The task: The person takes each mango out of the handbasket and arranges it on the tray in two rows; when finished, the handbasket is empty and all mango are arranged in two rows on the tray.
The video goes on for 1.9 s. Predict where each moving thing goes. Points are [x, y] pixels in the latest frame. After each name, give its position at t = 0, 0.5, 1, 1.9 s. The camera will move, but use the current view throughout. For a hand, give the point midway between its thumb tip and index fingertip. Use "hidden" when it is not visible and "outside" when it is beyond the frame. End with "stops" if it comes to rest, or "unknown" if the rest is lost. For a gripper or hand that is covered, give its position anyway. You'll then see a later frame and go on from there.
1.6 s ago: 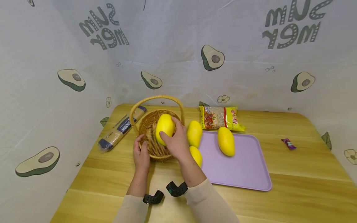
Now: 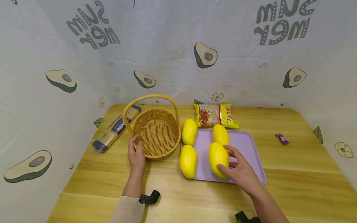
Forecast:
yellow mango: [219, 160] [221, 165] stops
right hand: [227, 157] [228, 160] [229, 161] [236, 152]

